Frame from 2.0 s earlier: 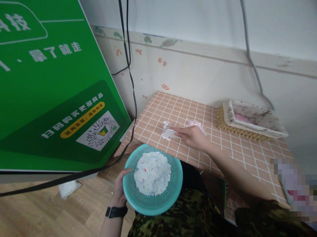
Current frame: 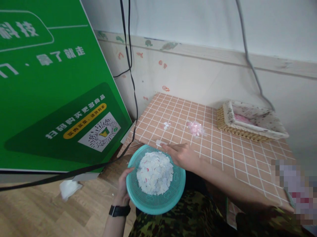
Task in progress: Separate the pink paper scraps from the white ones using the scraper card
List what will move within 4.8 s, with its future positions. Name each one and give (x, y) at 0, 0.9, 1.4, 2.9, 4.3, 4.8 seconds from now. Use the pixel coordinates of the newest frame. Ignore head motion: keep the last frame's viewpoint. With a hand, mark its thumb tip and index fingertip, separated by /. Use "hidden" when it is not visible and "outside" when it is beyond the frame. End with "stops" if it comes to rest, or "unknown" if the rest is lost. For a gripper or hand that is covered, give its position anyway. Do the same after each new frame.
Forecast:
white scraper card: (163, 147) (169, 126) (169, 125) (179, 126) (181, 132) (177, 131)
right hand: (170, 154)/(159, 146) (175, 124)/(169, 120) (173, 123)/(166, 121) (179, 121)/(173, 117) (182, 125)/(178, 121) (177, 125)/(172, 120)

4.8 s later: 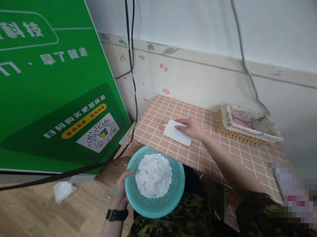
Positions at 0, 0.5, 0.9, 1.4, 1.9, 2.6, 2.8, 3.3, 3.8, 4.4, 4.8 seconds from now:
white scraper card: (177, 133) (177, 131) (173, 127) (183, 129) (182, 130) (175, 125) (176, 122) (170, 125) (173, 134) (176, 131) (174, 135)
small bunch of white paper scraps: (165, 126) (165, 126) (165, 126) (165, 126) (165, 126) (164, 124) (164, 123) (158, 127) stops
left hand: (135, 171)/(139, 169) (135, 171)/(139, 169) (135, 171)/(139, 169) (135, 171)/(138, 170) (134, 172)/(137, 171) (134, 172)/(138, 170) (135, 172)/(139, 170) (130, 173)/(133, 172) stops
right hand: (177, 127)/(172, 122) (177, 126)/(171, 122) (177, 125)/(171, 120) (186, 124)/(183, 118) (183, 124)/(179, 120) (177, 118)/(174, 116) (176, 115)/(174, 113) (172, 118)/(170, 118) (177, 128)/(175, 124) (180, 125)/(180, 121) (179, 129)/(179, 125)

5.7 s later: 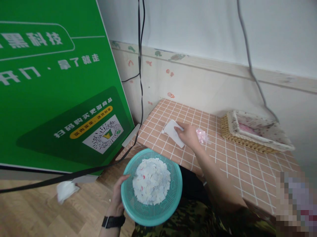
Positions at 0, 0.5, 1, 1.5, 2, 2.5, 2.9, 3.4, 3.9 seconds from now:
teal plastic colander: (152, 187) (152, 190) (156, 185) (160, 181) (159, 182) (159, 182) (158, 183) (157, 185) (157, 186)
white scraper card: (173, 133) (174, 134) (173, 134) (168, 136) (169, 139) (160, 159) (206, 132) (187, 126) (189, 128)
small bunch of white paper scraps: (163, 132) (164, 134) (162, 139) (161, 144) (162, 145) hidden hidden hidden hidden
left hand: (132, 176)/(135, 175) (132, 177)/(135, 176) (136, 174)/(140, 173) (139, 168)/(144, 166) (138, 168)/(143, 167) (139, 168)/(143, 167) (139, 169)/(142, 168) (139, 172)/(142, 171) (139, 173)/(141, 172)
right hand: (176, 127)/(174, 122) (177, 129)/(173, 123) (175, 131)/(171, 127) (173, 136)/(169, 130) (174, 142)/(170, 135) (168, 160)/(160, 152) (210, 129)/(206, 121) (191, 124)/(187, 123) (191, 122)/(186, 120)

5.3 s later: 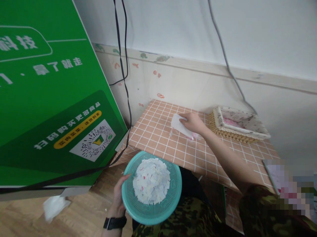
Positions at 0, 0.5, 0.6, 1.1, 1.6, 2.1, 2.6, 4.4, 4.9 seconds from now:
white scraper card: (181, 126) (174, 130) (177, 129) (172, 132) (169, 135) (168, 138) (163, 130) (180, 125) (169, 119)
right hand: (181, 120)/(177, 118) (177, 125)/(172, 123) (178, 123)/(174, 123) (173, 127)/(169, 126) (170, 129)/(168, 130) (173, 131)/(171, 128) (168, 130)/(165, 125) (184, 127)/(184, 120) (171, 119)/(167, 115)

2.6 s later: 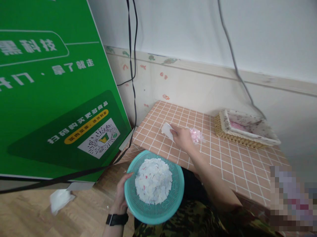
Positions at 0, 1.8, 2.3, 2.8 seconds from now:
white scraper card: (168, 131) (185, 127) (175, 120) (194, 131)
right hand: (173, 131)/(170, 126) (189, 129)/(189, 121) (176, 120)/(173, 116) (201, 131)/(197, 127)

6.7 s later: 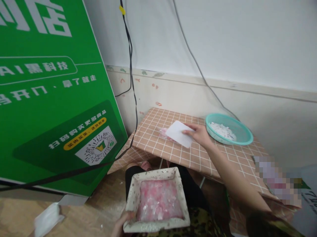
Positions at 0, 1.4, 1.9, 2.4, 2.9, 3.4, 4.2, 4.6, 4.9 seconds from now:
white scraper card: (180, 134) (185, 128) (190, 134) (189, 139) (191, 143) (184, 144) (178, 147) (180, 143) (187, 140)
cloth-lined wicker basket: hidden (168, 187) (159, 181) (164, 175) stops
right hand: (184, 133)/(183, 126) (188, 124)/(186, 120) (191, 130)/(190, 125) (193, 135)/(189, 131) (193, 139)/(192, 138) (186, 140)/(184, 140) (180, 142)/(176, 141) (183, 139)/(180, 138) (189, 134)/(186, 134)

